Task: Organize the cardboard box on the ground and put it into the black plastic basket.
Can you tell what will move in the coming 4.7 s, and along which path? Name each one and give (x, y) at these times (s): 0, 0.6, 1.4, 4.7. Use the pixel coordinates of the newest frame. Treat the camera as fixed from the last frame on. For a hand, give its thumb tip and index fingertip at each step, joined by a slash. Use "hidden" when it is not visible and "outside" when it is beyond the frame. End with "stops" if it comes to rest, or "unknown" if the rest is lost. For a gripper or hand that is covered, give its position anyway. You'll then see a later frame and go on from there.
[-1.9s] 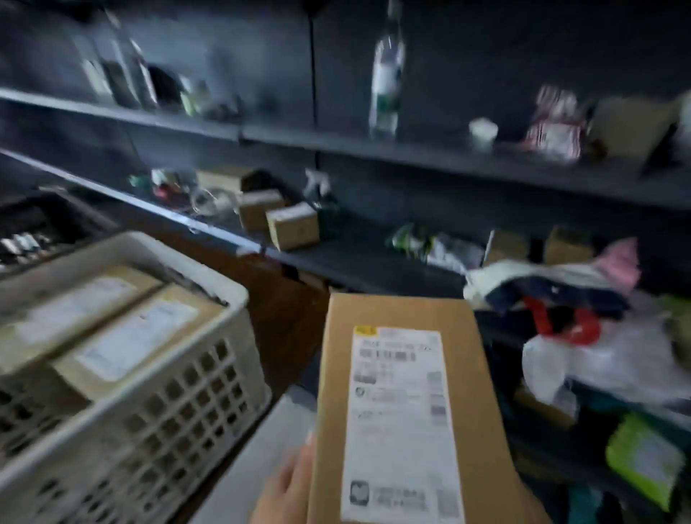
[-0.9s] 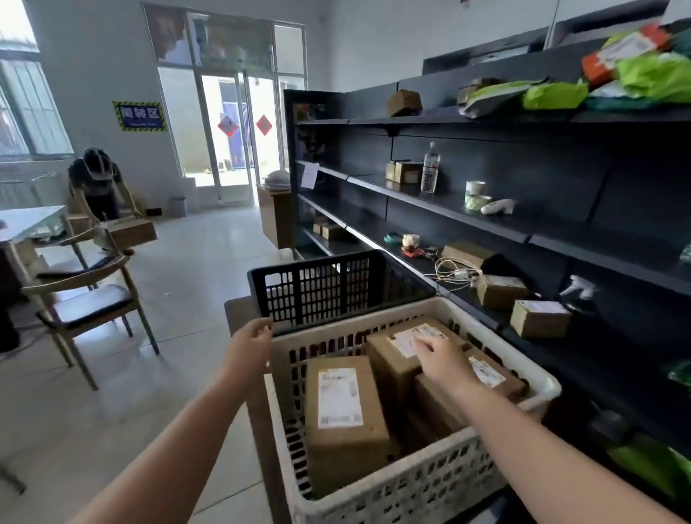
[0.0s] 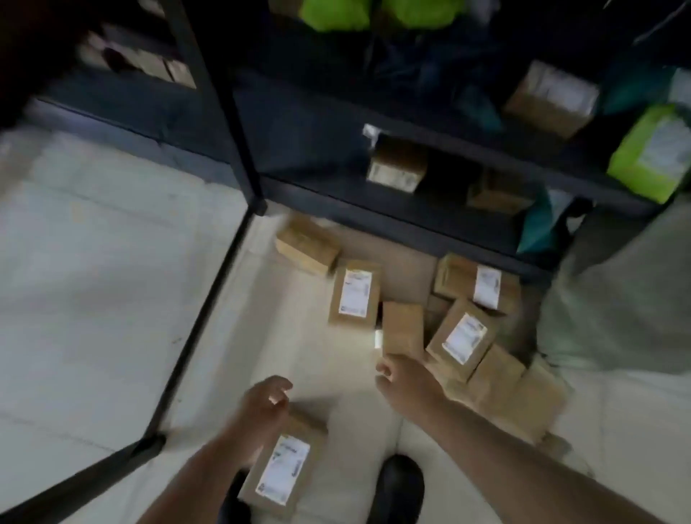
cardboard box with creased label: (283, 467) (283, 467) (290, 373) hidden
cardboard box with yellow-cornered label: (355, 294) (354, 300) (346, 328) hidden
left hand: (287, 399)/(295, 393) (316, 380)/(312, 365) (277, 350)/(262, 342) unknown
right hand: (376, 372)/(372, 366) (331, 343)/(343, 310) (335, 357)/(337, 331) unknown

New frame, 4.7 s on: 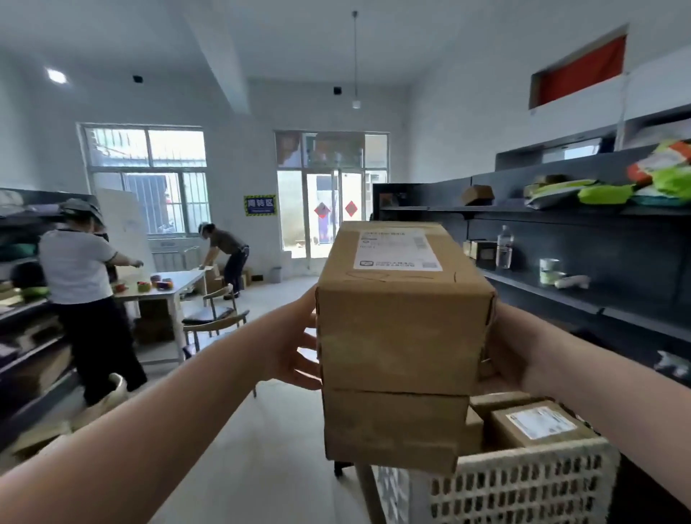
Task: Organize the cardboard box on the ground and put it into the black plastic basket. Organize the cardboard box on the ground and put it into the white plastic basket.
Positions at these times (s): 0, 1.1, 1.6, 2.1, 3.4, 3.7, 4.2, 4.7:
cardboard box with creased label: (394, 428) hidden (338, 288) (388, 315) hidden hidden hidden hidden
cardboard box with yellow-cornered label: (402, 303) hidden (358, 257) (413, 295) hidden hidden hidden hidden

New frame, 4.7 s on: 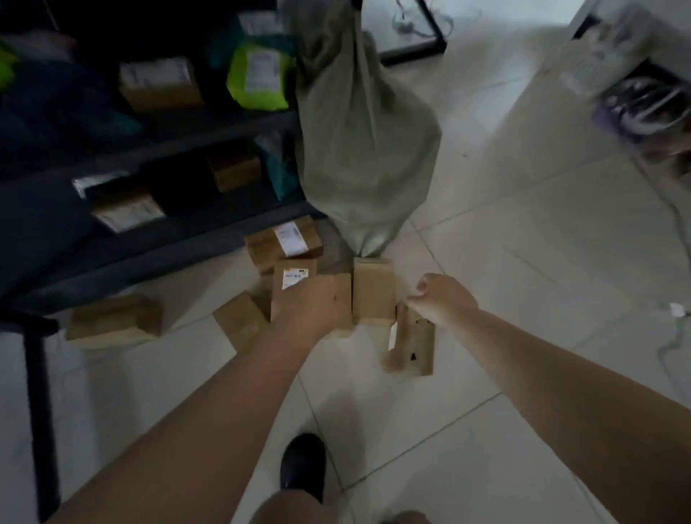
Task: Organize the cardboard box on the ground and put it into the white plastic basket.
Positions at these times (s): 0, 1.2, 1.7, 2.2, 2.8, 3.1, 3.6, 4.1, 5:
flat cardboard box with QR print: (412, 339) (330, 357) (296, 372) (293, 372) (291, 373) (278, 373) (258, 379) stops
taped cardboard box marked T-2: (374, 291) (374, 291) (374, 291) (372, 292) (365, 335) (368, 331) (345, 360) (320, 370) (301, 339)
left hand: (343, 294)/(336, 312) (317, 350)/(312, 353) (283, 360)/(268, 356) (272, 378)/(247, 358) (317, 400)/(324, 368) (297, 398)/(309, 369) (329, 389)/(324, 370) (309, 393)/(315, 381) (283, 365)/(269, 349)
right hand: (408, 297)/(414, 293) (323, 383)/(336, 341) (287, 422)/(278, 375) (333, 325)/(348, 291) (335, 359)/(355, 333) (339, 355)/(367, 322) (338, 370)/(354, 355) (333, 372)/(330, 365) (310, 354)/(312, 345)

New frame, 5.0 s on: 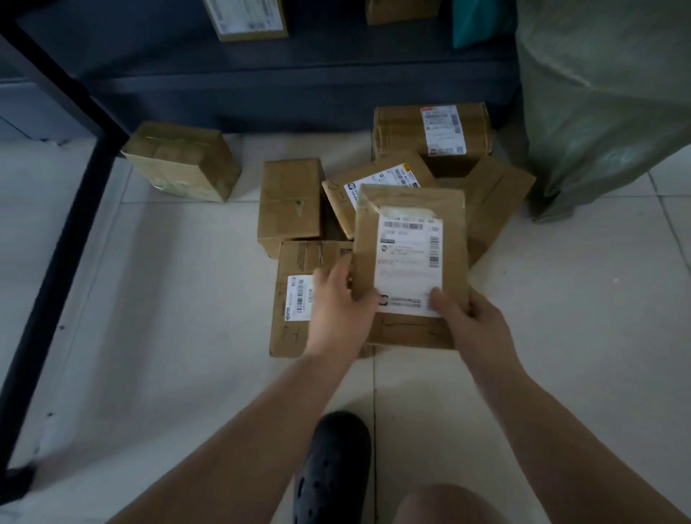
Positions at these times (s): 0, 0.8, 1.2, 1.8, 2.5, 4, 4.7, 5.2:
flat cardboard box with QR print: (302, 297) (315, 330) hidden hidden hidden hidden hidden hidden
taped cardboard box marked T-2: (410, 265) (308, 240) hidden hidden hidden hidden hidden hidden
left hand: (371, 283)/(357, 247) (256, 269)/(273, 278) unknown
right hand: (431, 286)/(434, 277) (358, 237)/(335, 266) unknown

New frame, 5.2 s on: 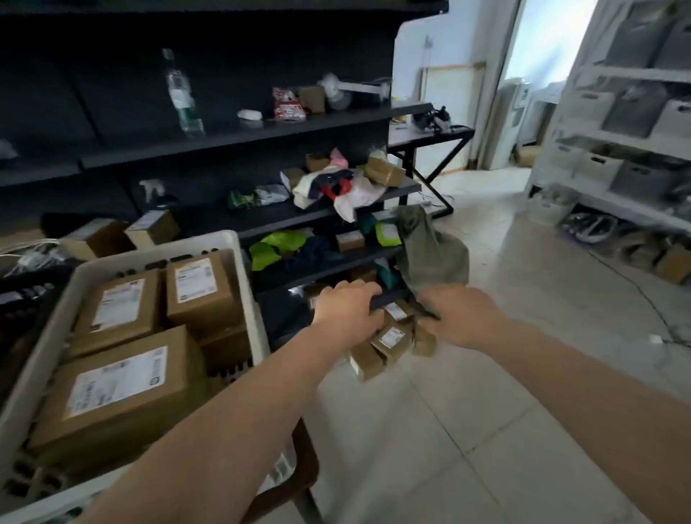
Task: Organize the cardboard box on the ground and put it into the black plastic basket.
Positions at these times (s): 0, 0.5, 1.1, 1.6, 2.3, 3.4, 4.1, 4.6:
small cardboard box marked T-B: (366, 361) (366, 361) (366, 361) (366, 361) (361, 351) (366, 357) (384, 347) (384, 347)
cardboard box marked S-1: (392, 340) (392, 340) (392, 340) (392, 340) (392, 340) (394, 342) (388, 357) (368, 338)
left hand: (382, 307)/(381, 289) (436, 256)/(431, 249) (405, 265)/(399, 267) (369, 352)/(363, 351) (361, 360)/(357, 361) (365, 382)/(358, 372) (387, 361)/(376, 359) (362, 346)/(359, 343)
right hand: (415, 317)/(416, 303) (477, 257)/(472, 251) (448, 257)/(445, 257) (385, 356)/(389, 357) (370, 372)/(363, 361) (384, 368)/(377, 352) (393, 355)/(398, 355) (376, 341)/(374, 335)

